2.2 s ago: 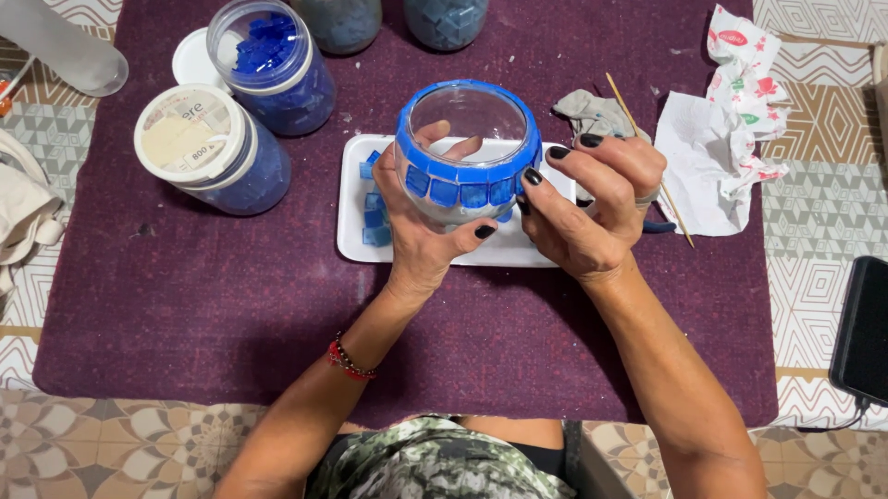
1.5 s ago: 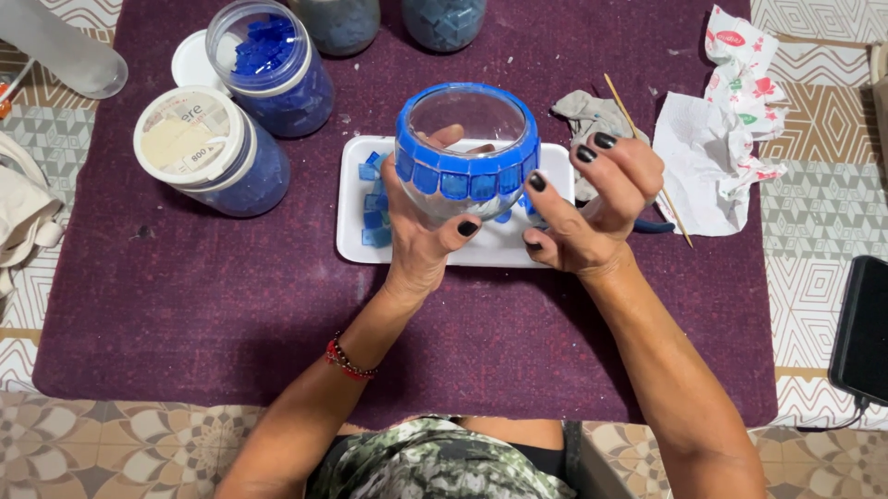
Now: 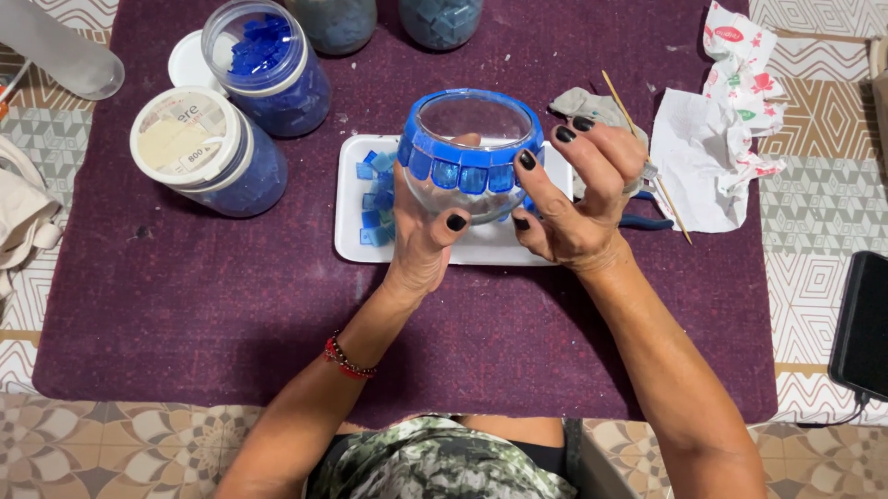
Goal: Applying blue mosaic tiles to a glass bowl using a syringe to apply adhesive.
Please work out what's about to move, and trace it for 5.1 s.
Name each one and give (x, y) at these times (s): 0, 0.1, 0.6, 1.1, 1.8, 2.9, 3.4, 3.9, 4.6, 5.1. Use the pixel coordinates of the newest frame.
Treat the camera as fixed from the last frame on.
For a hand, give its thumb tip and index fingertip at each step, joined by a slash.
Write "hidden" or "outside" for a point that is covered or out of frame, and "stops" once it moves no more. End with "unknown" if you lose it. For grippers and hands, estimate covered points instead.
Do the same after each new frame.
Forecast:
glass bowl with blue mosaic tiles: (469, 155) (470, 156) (469, 155) (469, 155) (468, 155) (495, 174) (489, 134) (479, 142) (472, 142) (478, 148)
left hand: (471, 215)/(434, 129) (472, 215)/(435, 128) (471, 216)/(432, 131) (477, 214)/(430, 130) (476, 210)/(432, 125) (439, 181)/(493, 168) (465, 186)/(437, 121) (445, 170)/(424, 109) (471, 204)/(423, 118) (480, 211)/(428, 118)
right hand: (518, 226)/(514, 162) (518, 224)/(515, 162) (512, 223)/(512, 158) (511, 227)/(512, 159) (504, 226)/(516, 161) (565, 186)/(514, 128) (569, 141)/(547, 82) (496, 189)/(495, 134) (479, 191)/(490, 150) (522, 173)/(508, 154)

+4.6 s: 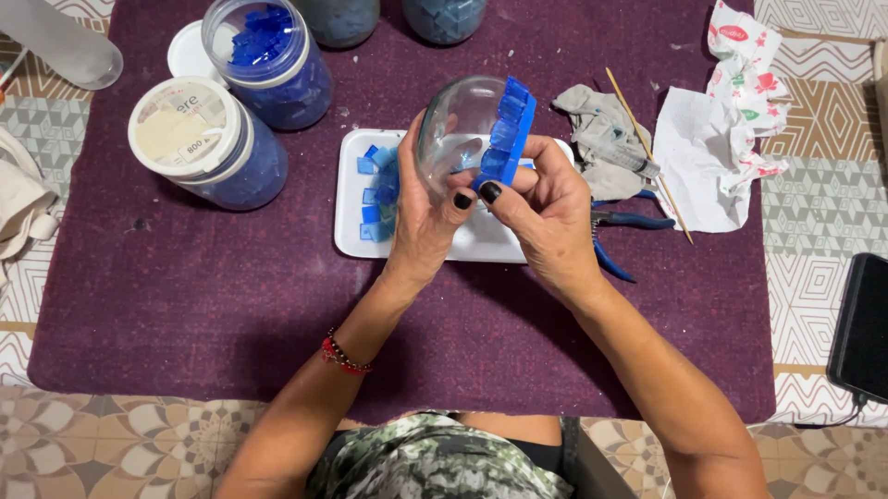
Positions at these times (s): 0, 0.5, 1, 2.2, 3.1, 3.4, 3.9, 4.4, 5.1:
glass bowl with blue mosaic tiles: (473, 136) (479, 142) (478, 141) (484, 143) (488, 146) (485, 144) (476, 133) stops
left hand: (471, 198)/(424, 111) (480, 206)/(429, 111) (484, 206)/(428, 109) (476, 216)/(421, 99) (482, 218)/(417, 98) (473, 209)/(416, 98) (482, 203)/(410, 94) stops
right hand: (479, 185)/(491, 144) (523, 167)/(509, 148) (500, 168)/(503, 147) (562, 135)/(530, 146) (548, 135)/(540, 159) (532, 148)/(524, 141) (485, 194)/(506, 114) (482, 197)/(503, 118) (484, 199)/(503, 121)

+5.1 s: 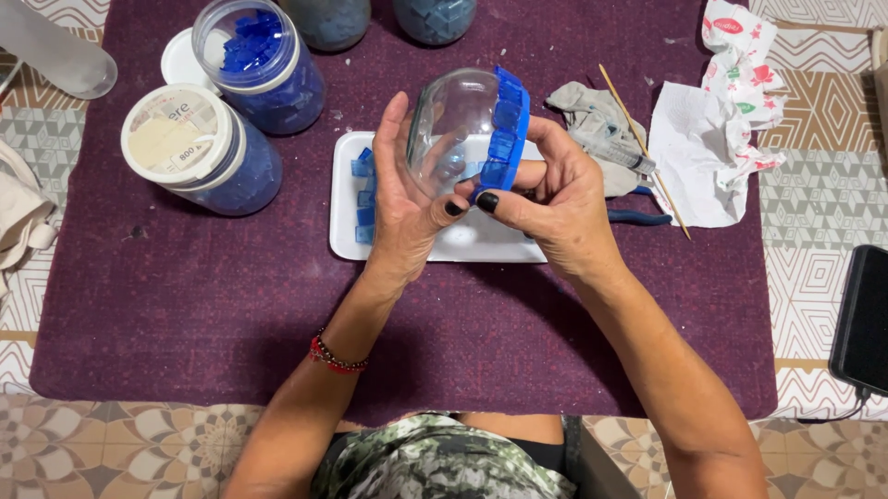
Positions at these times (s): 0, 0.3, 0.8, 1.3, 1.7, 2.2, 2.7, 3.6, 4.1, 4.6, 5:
glass bowl with blue mosaic tiles: (468, 133) (466, 134) (473, 141) (476, 144) (480, 149) (480, 147) (480, 147) (481, 155) (480, 161) (446, 142) (478, 169)
left hand: (468, 206)/(394, 96) (469, 208)/(394, 95) (461, 213)/(401, 105) (472, 221)/(402, 105) (480, 226)/(404, 102) (466, 227)/(405, 107) (467, 226)/(406, 108) (472, 236)/(403, 105) (466, 239)/(413, 106) (394, 182)/(410, 93) (405, 203)/(462, 121)
right hand: (475, 199)/(492, 121) (474, 200)/(491, 121) (533, 165)/(504, 146) (510, 171)/(510, 162) (536, 148)/(512, 169) (527, 155)/(513, 169) (526, 156)/(519, 169) (577, 130)/(522, 163) (548, 146)/(527, 171) (563, 144)/(569, 188) (521, 186)/(551, 188)

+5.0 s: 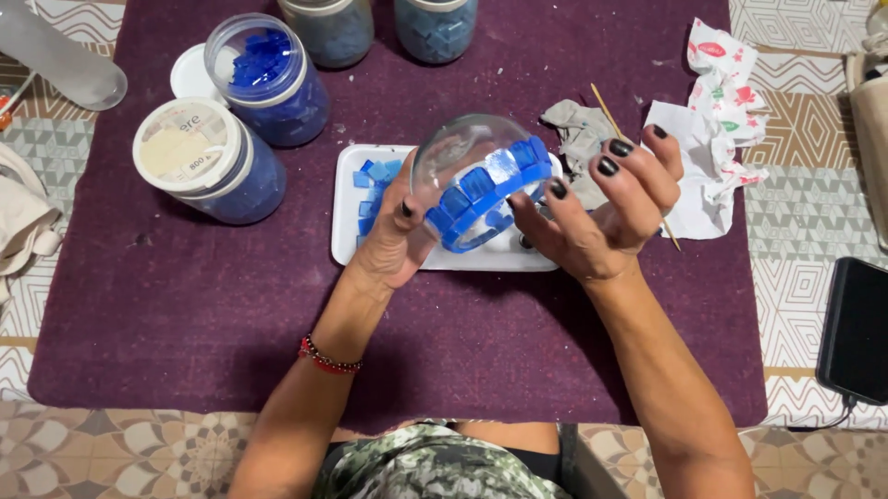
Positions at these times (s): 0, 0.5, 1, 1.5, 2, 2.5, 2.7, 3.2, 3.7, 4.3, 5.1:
glass bowl with blue mosaic tiles: (479, 180) (491, 196) (491, 196) (491, 195) (491, 196) (491, 193) (489, 188) stops
left hand: (410, 211)/(463, 135) (422, 225)/(479, 151) (422, 223)/(473, 150) (421, 224)/(474, 150) (424, 223)/(474, 151) (442, 220)/(465, 145) (457, 206)/(457, 140) (444, 202)/(449, 137) (443, 198)/(442, 134) stops
right hand: (520, 196)/(549, 198) (536, 197)/(529, 210) (533, 195)/(526, 215) (535, 207)/(542, 217) (525, 202)/(520, 218) (501, 194)/(525, 223) (517, 206)/(512, 206) (497, 194)/(513, 214) (465, 222)/(488, 222) (473, 214)/(473, 220) (476, 213)/(472, 221)

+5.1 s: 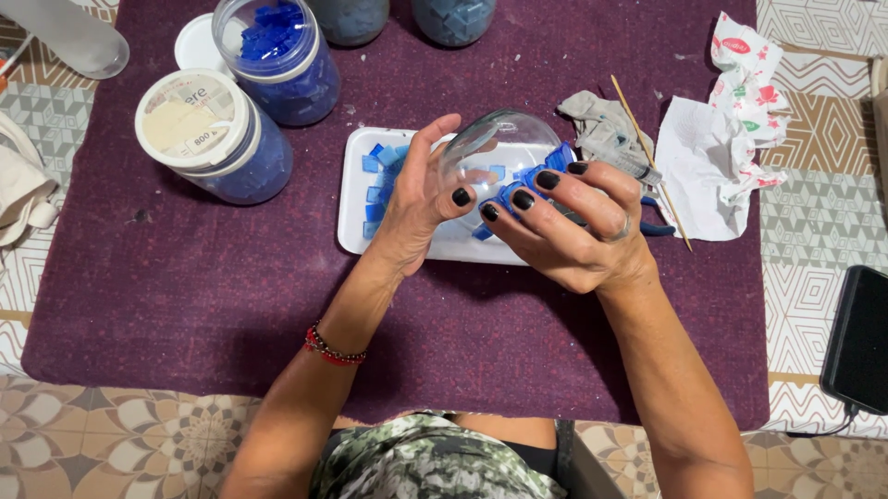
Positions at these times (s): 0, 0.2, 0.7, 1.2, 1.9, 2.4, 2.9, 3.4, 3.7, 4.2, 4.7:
glass bowl with blue mosaic tiles: (504, 175) (504, 174) (502, 175) (502, 176) (429, 114) (483, 155) (497, 171) (501, 174) (500, 173) (482, 185) (487, 188)
left hand: (468, 192)/(460, 119) (468, 193)/(460, 120) (463, 193)/(469, 131) (465, 193)/(468, 131) (359, 160)/(421, 105) (416, 194)/(468, 112) (426, 206)/(483, 126) (429, 207)/(480, 130) (431, 205)/(484, 126) (401, 199)/(482, 137) (404, 213)/(499, 137)
right hand: (494, 205)/(491, 213) (525, 206)/(518, 232) (518, 185)/(533, 199) (524, 184)/(521, 207) (597, 175)/(606, 163) (531, 194)/(567, 176) (538, 170)/(538, 180) (544, 164)/(543, 183) (548, 165)/(545, 176) (544, 200)/(577, 185) (548, 187)/(548, 189)

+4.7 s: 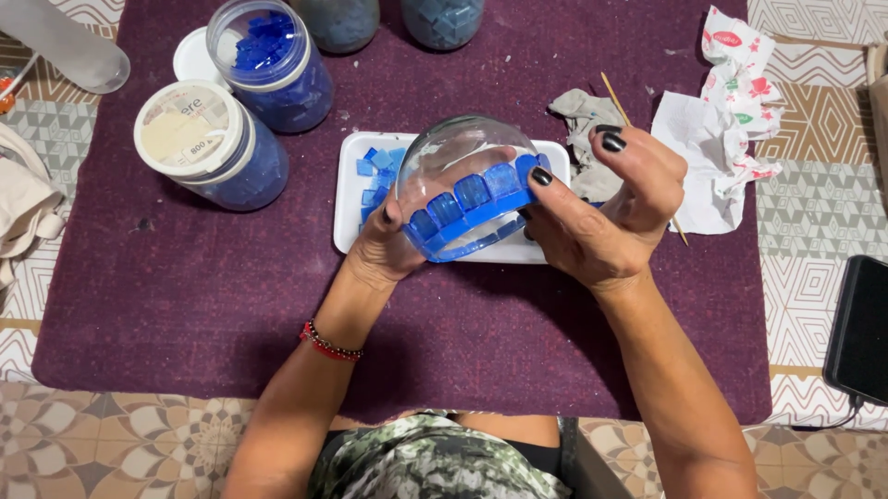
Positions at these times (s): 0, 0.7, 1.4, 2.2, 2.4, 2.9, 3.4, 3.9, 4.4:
glass bowl with blue mosaic tiles: (470, 187) (468, 207) (471, 213) (447, 209) (449, 207) (448, 206) (451, 205) stops
left hand: (388, 213)/(482, 137) (376, 205)/(491, 161) (385, 225)/(506, 170) (361, 219)/(484, 165) (363, 219)/(480, 164) (364, 212)/(474, 157) (364, 213)/(478, 157) (363, 209)/(450, 167) (371, 206)/(478, 153)
right hand: (529, 185)/(529, 186) (564, 242)/(537, 182) (532, 236)/(519, 215) (549, 212)/(534, 191) (534, 222)/(523, 198) (526, 220)/(519, 205) (528, 215)/(521, 202) (541, 216)/(527, 185) (583, 206)/(520, 188)

